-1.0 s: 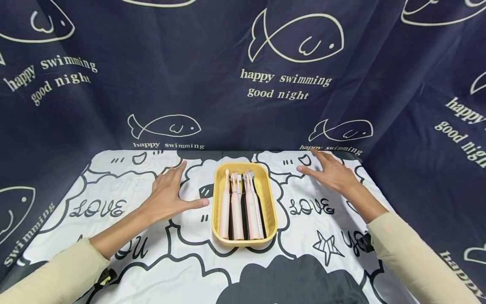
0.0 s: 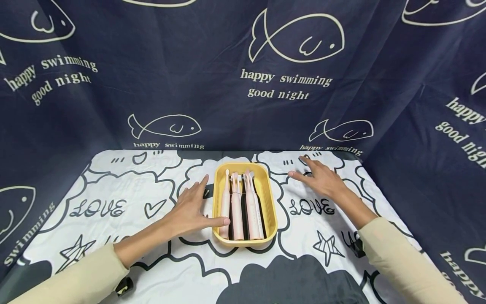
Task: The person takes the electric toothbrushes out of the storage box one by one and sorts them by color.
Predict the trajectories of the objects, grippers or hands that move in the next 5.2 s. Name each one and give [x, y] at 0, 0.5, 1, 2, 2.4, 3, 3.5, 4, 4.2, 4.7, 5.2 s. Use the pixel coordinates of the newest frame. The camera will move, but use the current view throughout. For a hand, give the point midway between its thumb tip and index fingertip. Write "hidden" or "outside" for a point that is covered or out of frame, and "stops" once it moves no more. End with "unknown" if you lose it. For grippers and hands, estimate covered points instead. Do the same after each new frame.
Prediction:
left hand: [220, 197] [228, 199] [236, 201] [233, 205] stops
right hand: [301, 163] [297, 165] [291, 169] [276, 174] [275, 171] [272, 167] [268, 169] [259, 177] [257, 180] [255, 189] [254, 193]

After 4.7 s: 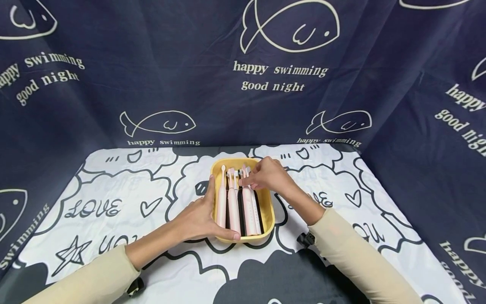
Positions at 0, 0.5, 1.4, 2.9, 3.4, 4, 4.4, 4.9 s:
pink electric toothbrush: [248, 202] [249, 202] [253, 192] [269, 171] [281, 163] [296, 155] [306, 148] [313, 144]
right hand: [251, 185] [250, 189] [257, 174] [275, 155] [288, 146] [303, 140] [313, 135] [320, 132]

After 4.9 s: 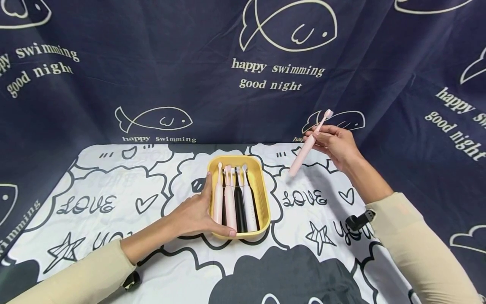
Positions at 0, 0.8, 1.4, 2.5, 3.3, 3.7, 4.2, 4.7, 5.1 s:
pink electric toothbrush: [310, 143] [321, 135] [331, 133] [337, 133] stops
right hand: [316, 131] [329, 126] [339, 124] [347, 124] [343, 129] [344, 130] [345, 132] [344, 139] [339, 143]

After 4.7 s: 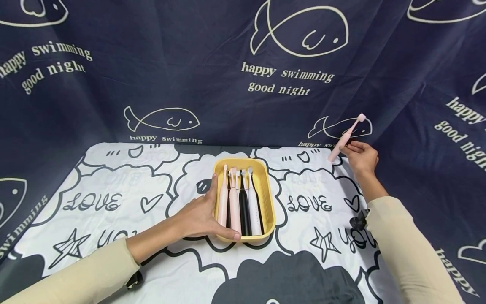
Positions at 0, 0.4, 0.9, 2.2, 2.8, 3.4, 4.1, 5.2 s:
right hand: [351, 144] [346, 149] [345, 156] [317, 157] [295, 157] [285, 157] [277, 156] [262, 157]

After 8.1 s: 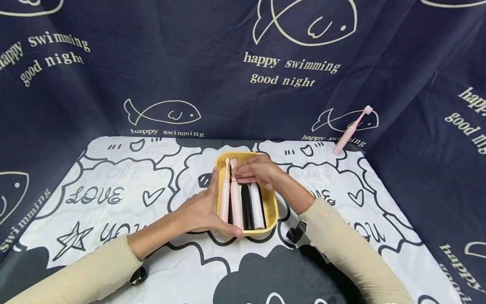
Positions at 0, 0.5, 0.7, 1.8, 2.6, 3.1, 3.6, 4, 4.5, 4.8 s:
pink electric toothbrush: [236, 195] [236, 193] [235, 192] [243, 189] [251, 182] [260, 175] [273, 165] [280, 158] [289, 152] [294, 150]
right hand: [239, 171] [236, 173] [236, 173] [246, 172] [257, 163] [267, 156] [279, 147] [288, 141] [298, 134] [303, 132]

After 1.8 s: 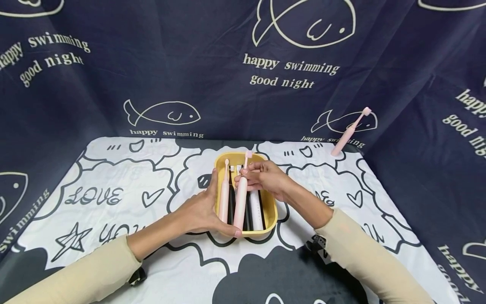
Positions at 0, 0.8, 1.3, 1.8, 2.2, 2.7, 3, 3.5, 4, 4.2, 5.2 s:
pink electric toothbrush: [242, 190] [251, 183] [259, 176] [272, 166] [280, 159] [288, 153] [293, 151] [301, 146] [310, 140] [315, 138] [323, 134]
right hand: [246, 173] [256, 164] [266, 157] [279, 148] [287, 142] [297, 135] [302, 133] [311, 131] [320, 127] [325, 126] [333, 123]

